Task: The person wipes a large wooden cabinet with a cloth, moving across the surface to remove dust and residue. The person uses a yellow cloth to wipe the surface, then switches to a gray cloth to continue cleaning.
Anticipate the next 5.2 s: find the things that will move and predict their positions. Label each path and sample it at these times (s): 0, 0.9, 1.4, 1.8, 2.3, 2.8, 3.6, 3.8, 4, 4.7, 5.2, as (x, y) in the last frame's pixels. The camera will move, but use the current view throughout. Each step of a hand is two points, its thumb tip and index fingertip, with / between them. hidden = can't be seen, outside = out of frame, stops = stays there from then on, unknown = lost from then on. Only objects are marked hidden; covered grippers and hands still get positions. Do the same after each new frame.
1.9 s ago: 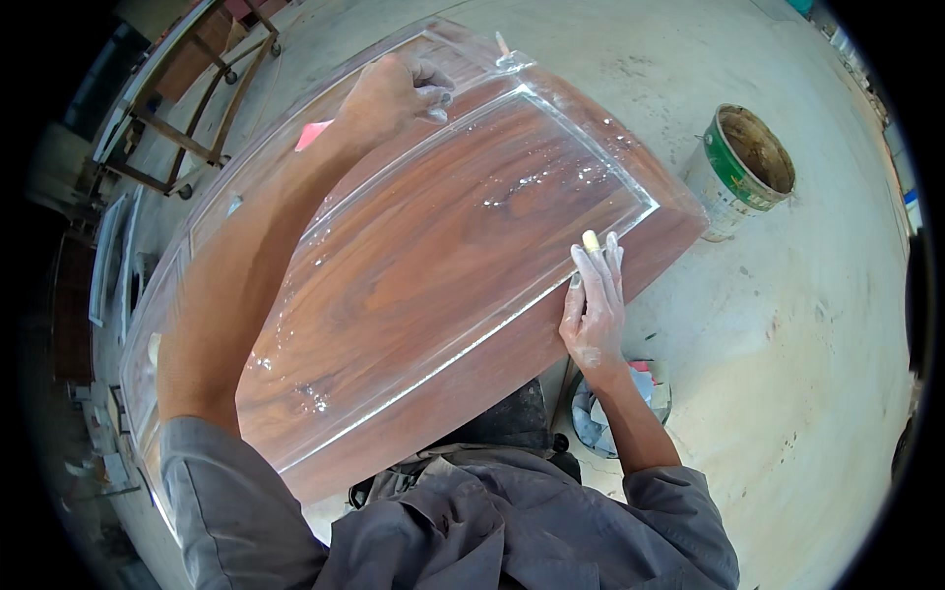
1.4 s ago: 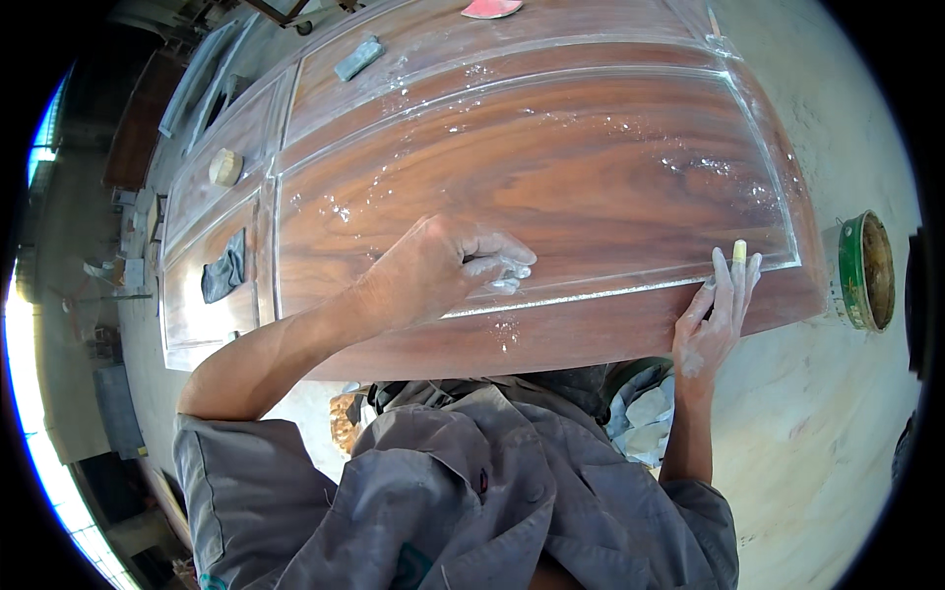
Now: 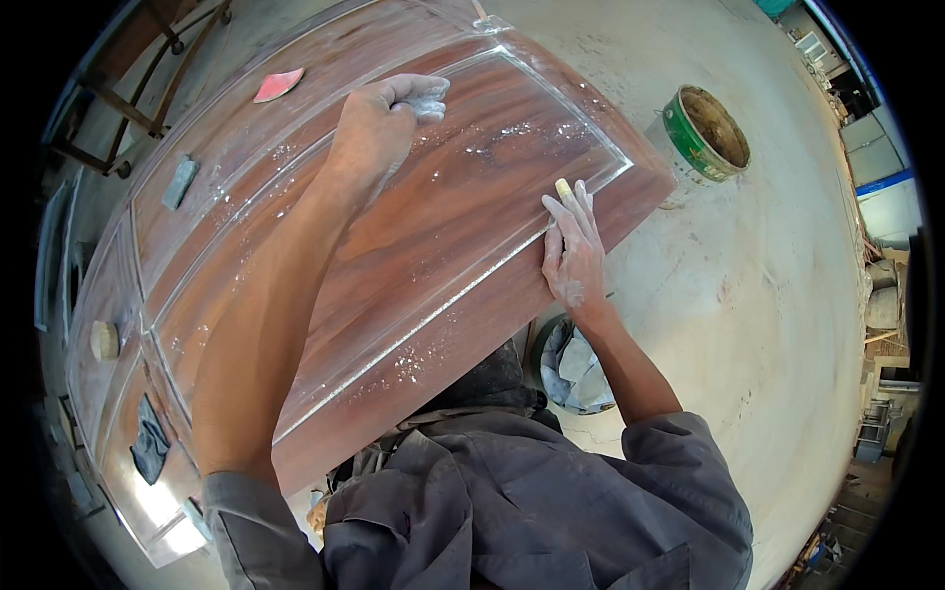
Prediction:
yellow sandpaper sheet: hidden (289, 568) (384, 534) (383, 528) (262, 546) (429, 364) (409, 326) (433, 126) (298, 166) (410, 117) (445, 73)
small gray sandpaper scrap: (428, 109) (168, 473) (302, 507) (302, 507) (302, 507) (302, 507) (302, 507) (302, 507) (302, 507) hidden hidden
left hand: (408, 108)/(440, 80) (174, 494)/(179, 468) (377, 506)/(360, 522) (390, 510)/(378, 522) (230, 554)/(221, 550) (363, 320)/(327, 299) (285, 366)/(298, 360) (193, 381)/(179, 371) (174, 400)/(153, 391) (183, 397)/(164, 388) (179, 394)/(163, 383)
right hand: (557, 226)/(552, 198) (535, 230)/(529, 188) (544, 219)/(534, 193) (544, 225)/(533, 197) (513, 235)/(506, 202) (375, 297)/(364, 286) (410, 232)/(412, 209) (477, 109)/(482, 80) (314, 222)/(292, 201) (367, 132)/(369, 100) (414, 70)/(425, 50)

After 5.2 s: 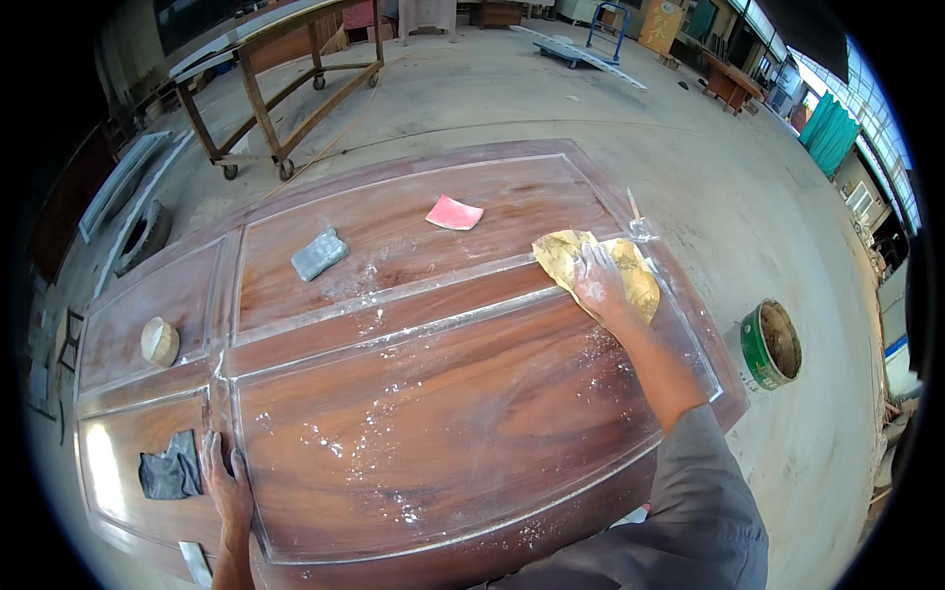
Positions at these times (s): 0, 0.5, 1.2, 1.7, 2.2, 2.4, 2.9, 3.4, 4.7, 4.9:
yellow sandpaper sheet: (595, 274) (591, 280) (418, 335) (357, 358) (322, 366) (256, 372) (287, 381) (348, 374) (272, 445) (305, 539)
left hand: (231, 455)/(214, 435) (223, 461)/(207, 441) (236, 461)/(216, 443) (239, 462)/(218, 444) (240, 462)/(218, 442) (244, 453)/(223, 432) (237, 459)/(218, 438) (228, 458)/(217, 440) (199, 454)/(204, 437) (201, 451)/(203, 433)
right hand: (573, 263)/(583, 244) (549, 266)/(569, 246) (405, 338)/(405, 299) (343, 365)/(344, 323) (305, 381)/(300, 341) (234, 392)/(231, 357) (270, 398)/(263, 362) (342, 396)/(322, 369) (268, 476)/(247, 457) (309, 574)/(282, 560)

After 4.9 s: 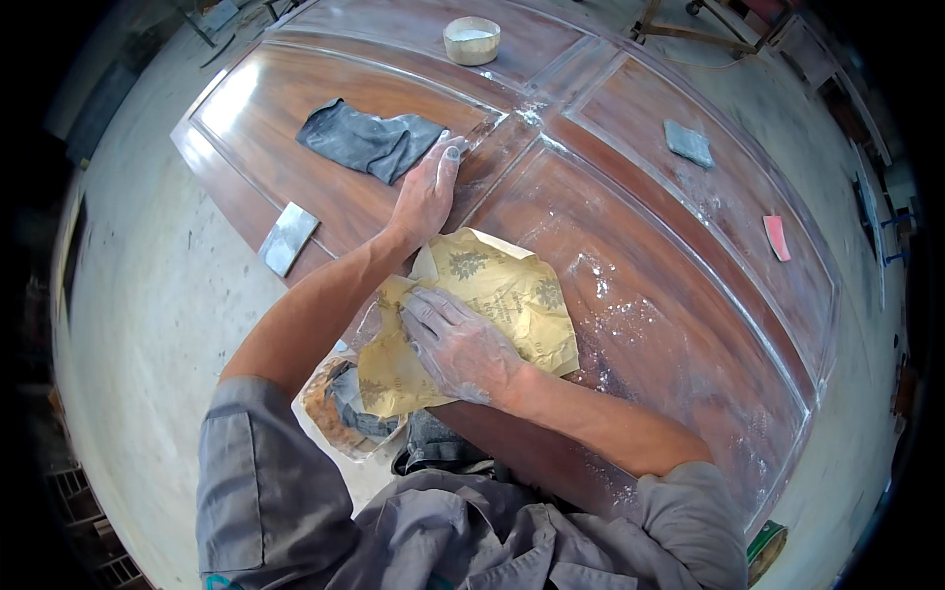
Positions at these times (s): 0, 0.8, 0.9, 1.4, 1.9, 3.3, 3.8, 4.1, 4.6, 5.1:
yellow sandpaper sheet: (465, 322) (621, 458) (539, 403) (412, 337) (594, 427) (736, 537) (716, 536) (609, 461) (758, 488) (786, 427)
left hand: (452, 153)/(460, 142) (483, 176)/(464, 138) (483, 178)/(464, 139) (484, 173)/(471, 138) (461, 164)/(459, 131) (458, 165)/(449, 132) (464, 165)/(460, 131) (449, 155)/(445, 123) (453, 159)/(442, 127) (454, 166)/(442, 130)
right hand: (424, 353)/(412, 317) (578, 471)/(574, 437) (501, 421)/(492, 384) (351, 369)/(350, 316) (518, 437)/(568, 379) (736, 517)/(748, 511) (691, 529)/(703, 514) (579, 472)/(598, 445) (754, 482)/(773, 477) (788, 412)/(799, 411)

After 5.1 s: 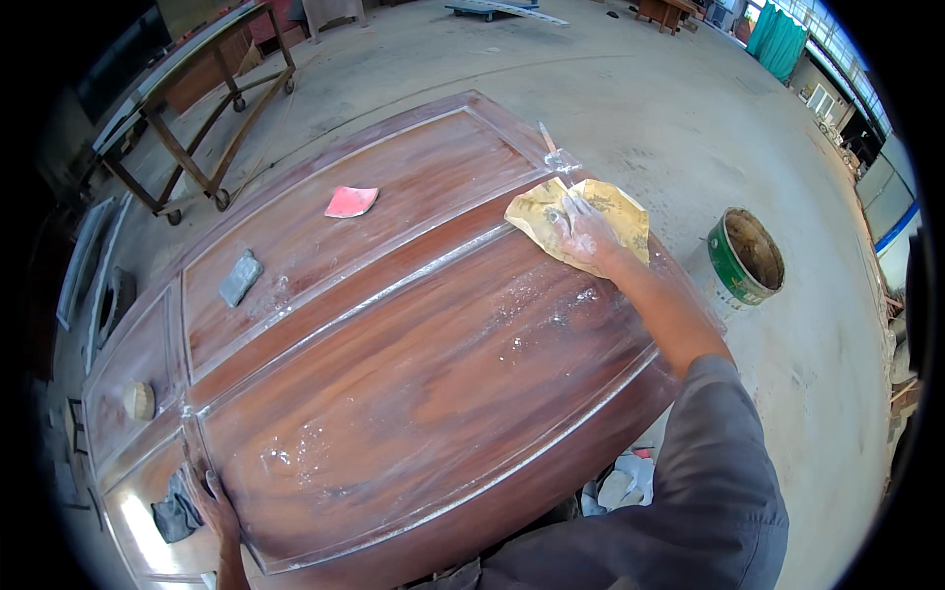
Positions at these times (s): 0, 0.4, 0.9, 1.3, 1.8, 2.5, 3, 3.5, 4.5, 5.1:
yellow sandpaper sheet: (580, 224) (541, 242) (534, 248) (397, 327) (432, 300) (564, 241) (571, 287) (502, 373) (408, 385) (465, 297)
right hand: (559, 221)/(570, 200) (513, 246)/(516, 223) (494, 256)/(494, 235) (367, 304)/(370, 261) (422, 275)/(420, 233) (550, 214)/(568, 182) (544, 262)/(557, 226) (491, 354)/(485, 309) (399, 364)/(395, 313) (444, 277)/(450, 236)

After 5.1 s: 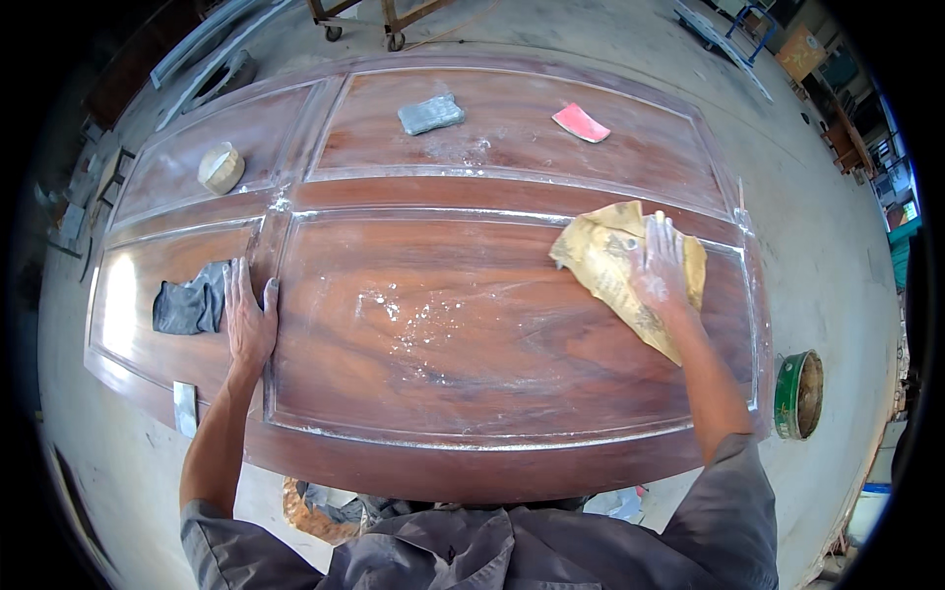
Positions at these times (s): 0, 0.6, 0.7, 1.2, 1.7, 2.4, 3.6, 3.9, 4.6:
yellow sandpaper sheet: (632, 273) (586, 304) (428, 311) (419, 359) (525, 389) (728, 428) (728, 271) (733, 285) (736, 325)
left hand: (268, 285)/(240, 261) (274, 281)/(242, 254) (271, 284)/(240, 258) (264, 283)/(237, 258) (255, 280)/(234, 256) (251, 275)/(230, 250) (246, 284)/(224, 265) (266, 271)/(242, 245) (255, 284)/(229, 262)
right hand: (629, 245)/(652, 217) (538, 282)/(557, 239) (436, 298)/(452, 246) (413, 348)/(425, 292) (509, 372)/(538, 316) (743, 406)/(762, 398) (730, 249)/(743, 246) (740, 278)/(753, 278) (739, 303)/(754, 291)

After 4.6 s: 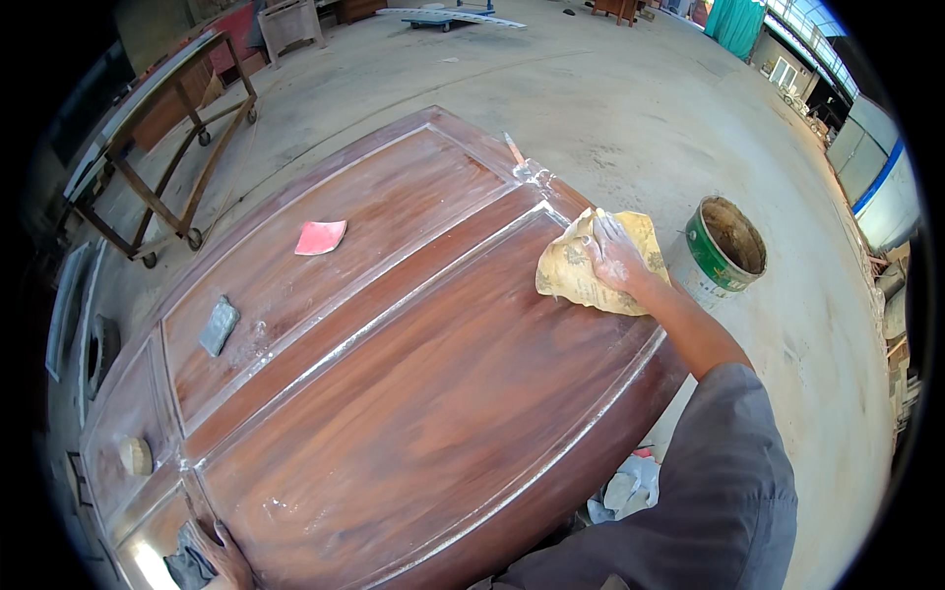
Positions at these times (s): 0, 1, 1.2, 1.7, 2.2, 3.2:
yellow sandpaper sheet: (601, 263) (367, 436) (583, 279) (354, 483) (333, 525) (282, 581)
left hand: (216, 524)/(190, 519) (215, 521)/(189, 517) (216, 518)/(190, 512) (201, 463)/(177, 439) (361, 487)/(308, 472) (298, 538)/(256, 540)
right hand: (586, 243)/(595, 217) (352, 427)/(346, 371) (545, 273)/(557, 238) (339, 473)/(319, 431) (599, 280)/(597, 248) (599, 283)/(595, 251)

